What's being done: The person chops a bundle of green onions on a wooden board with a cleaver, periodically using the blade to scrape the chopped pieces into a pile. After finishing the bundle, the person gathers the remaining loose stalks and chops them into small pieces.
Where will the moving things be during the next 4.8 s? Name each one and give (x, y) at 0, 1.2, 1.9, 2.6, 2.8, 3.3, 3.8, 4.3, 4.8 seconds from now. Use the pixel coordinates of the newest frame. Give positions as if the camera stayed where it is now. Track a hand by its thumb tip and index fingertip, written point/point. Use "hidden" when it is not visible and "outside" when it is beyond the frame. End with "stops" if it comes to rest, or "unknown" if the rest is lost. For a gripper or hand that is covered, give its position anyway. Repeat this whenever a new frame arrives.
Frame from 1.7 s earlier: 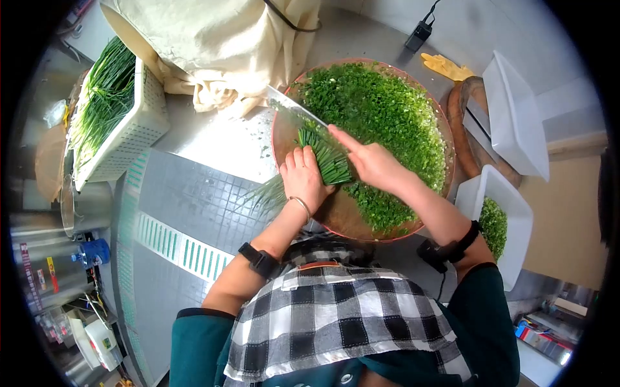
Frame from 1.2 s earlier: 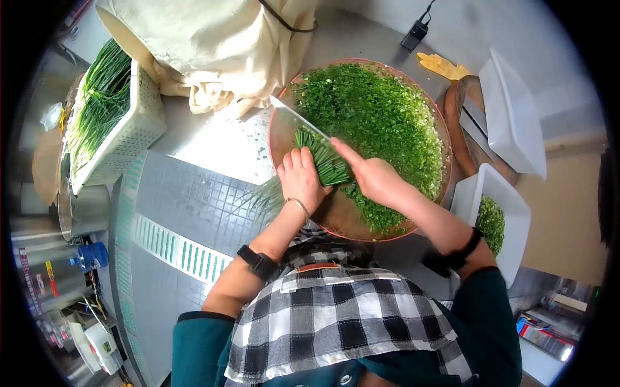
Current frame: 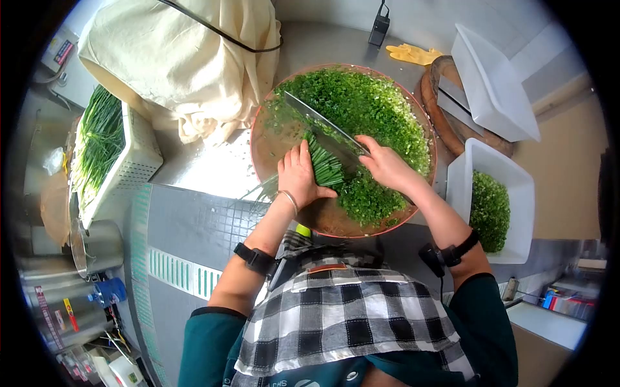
steel cleaver: (323, 125) (318, 122) (305, 124) (309, 130) (296, 126) (300, 131) (297, 135) (323, 138) (316, 131)
left hand: (329, 189)/(303, 138) (320, 163)/(306, 140) (305, 146)/(302, 148) (306, 148)/(303, 149) (304, 148)/(299, 146) (304, 154)/(299, 153) (304, 156)/(300, 154) (305, 159)/(298, 155) (307, 160)/(301, 158)
right hand: (362, 155)/(358, 133) (356, 157)/(356, 152) (349, 152)/(353, 152) (356, 149)/(362, 148) (340, 148)/(346, 148) (341, 153)/(351, 151) (342, 153)/(352, 151) (374, 171)/(384, 169) (365, 161)/(372, 161)

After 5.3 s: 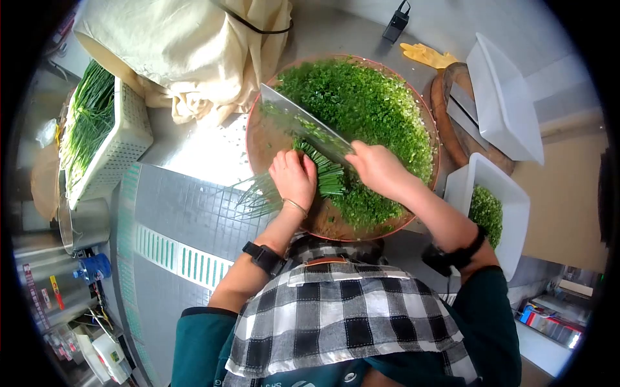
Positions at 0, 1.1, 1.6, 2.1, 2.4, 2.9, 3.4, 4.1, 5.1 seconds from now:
steel cleaver: (304, 124) (294, 124) (298, 123) (302, 126) (327, 134) (316, 133) (307, 131) (322, 130) (304, 117)
bundle of green onions: (305, 178) (304, 180) (305, 180) (303, 181) (306, 183) (304, 183) (304, 182) (299, 176) (292, 177)
left hand: (305, 155)/(298, 153) (299, 158)/(294, 157) (300, 159)/(295, 156) (297, 160)/(294, 155) (308, 163)/(304, 158) (310, 164)/(306, 159) (313, 165)/(304, 158) (321, 178)/(302, 141) (313, 166)/(312, 159)
right hand: (348, 154)/(357, 151) (341, 149)/(351, 148) (341, 145)/(351, 145) (344, 150)/(355, 151) (372, 180)/(382, 181) (355, 169)/(363, 170) (343, 168)/(351, 168) (374, 183)/(360, 148) (349, 179)/(338, 148)

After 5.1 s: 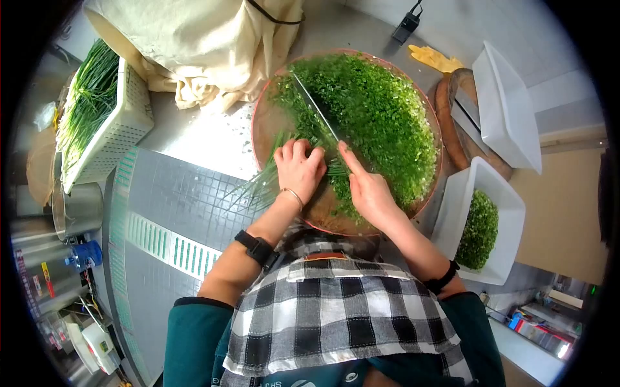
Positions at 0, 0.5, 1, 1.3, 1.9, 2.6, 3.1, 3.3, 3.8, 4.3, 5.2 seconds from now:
steel cleaver: (315, 108) (311, 108) (337, 139) (326, 120) (322, 119) (327, 134) (319, 127) (309, 129) (312, 130) (312, 116) (303, 112)
left hand: (320, 158)/(319, 151) (318, 158)/(318, 153) (309, 156)/(303, 144) (310, 157)/(308, 148) (310, 154)/(308, 146) (302, 156)/(297, 145) (303, 156)/(301, 149) (303, 156)/(301, 149) (310, 178)/(301, 150) (307, 175)/(301, 148) (300, 148)/(297, 143)
right hand: (356, 174)/(348, 141) (351, 174)/(341, 137) (374, 203)/(372, 162) (357, 186)/(353, 147) (356, 175)/(350, 137) (364, 201)/(364, 157) (351, 182)/(346, 141) (345, 189)/(338, 151) (347, 191)/(341, 151) (353, 171)/(342, 133) (358, 163)/(340, 130)

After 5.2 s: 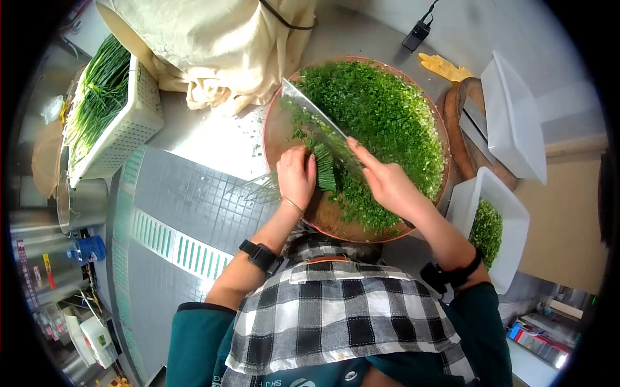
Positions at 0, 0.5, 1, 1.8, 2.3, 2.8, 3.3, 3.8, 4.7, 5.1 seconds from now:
steel cleaver: (316, 119) (311, 119) (306, 121) (286, 128) (277, 133) (317, 127) (324, 142) (320, 143) (314, 130) (325, 136)
bundle of green onions: (309, 169) (309, 170) (309, 172) (307, 177) (308, 179) (304, 178) stops
left hand: (311, 153)/(308, 148) (310, 156)/(307, 150) (310, 157)/(306, 152) (306, 168)/(304, 161) (307, 168)/(305, 162) (320, 176)/(311, 151) (314, 175)/(315, 166) (317, 174)/(316, 167) (315, 179)/(315, 171) (317, 191)/(312, 177)
right hand: (368, 171)/(352, 139) (369, 171)/(350, 138) (365, 171)/(346, 137) (345, 170)/(323, 141) (340, 168)/(316, 143) (362, 172)/(351, 139) (369, 201)/(359, 167) (366, 201)/(354, 165) (350, 195)/(344, 162) (361, 194)/(357, 156)

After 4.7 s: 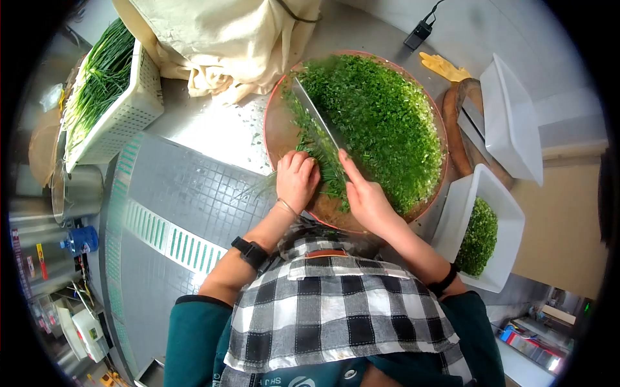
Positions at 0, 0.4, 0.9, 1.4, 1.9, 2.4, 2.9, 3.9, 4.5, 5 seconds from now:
steel cleaver: (316, 117) (327, 123) (312, 114) (316, 118) (324, 123) (309, 114) (301, 116) (316, 114) (306, 119) (296, 123)
left hand: (314, 167)/(315, 159) (316, 179)/(311, 164) (312, 175)/(311, 168) (314, 174)/(312, 167) (315, 170)/(312, 160) (314, 167)/(311, 163) (307, 174)/(304, 163) (326, 172)/(313, 153) (317, 171)/(310, 161) (307, 170)/(304, 167)
right hand: (350, 184)/(345, 150) (361, 181)/(358, 143) (350, 176)/(341, 142) (353, 177)/(348, 141) (362, 184)/(358, 145) (354, 174)/(345, 138) (350, 181)/(338, 144) (350, 174)/(348, 137) (351, 172)/(341, 140) (345, 182)/(332, 150)

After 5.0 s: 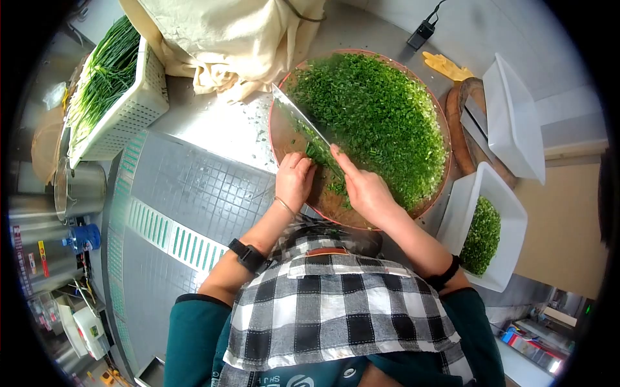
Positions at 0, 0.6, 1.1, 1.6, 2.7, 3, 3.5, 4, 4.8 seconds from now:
steel cleaver: (301, 119) (309, 113) (287, 144) (306, 128) (329, 124) (330, 123) (329, 122) (308, 125) (313, 133)
bundle of green onions: (309, 160) (307, 160) (292, 169) (298, 157) (312, 148) (311, 151) (308, 156) stops
left hand: (312, 166)/(309, 163) (313, 164)/(310, 162) (293, 180)/(282, 165) (287, 164)/(284, 164) (324, 152)/(322, 142) (302, 135)/(298, 134) (316, 162)/(307, 153) (310, 164)/(307, 159) (308, 167)/(306, 162)
right hand: (350, 177)/(337, 146) (354, 167)/(343, 136) (345, 195)/(327, 162) (357, 193)/(349, 162) (364, 192)/(362, 163) (364, 192)/(363, 163) (365, 189)/(365, 159) (359, 186)/(346, 156) (364, 192)/(353, 161)

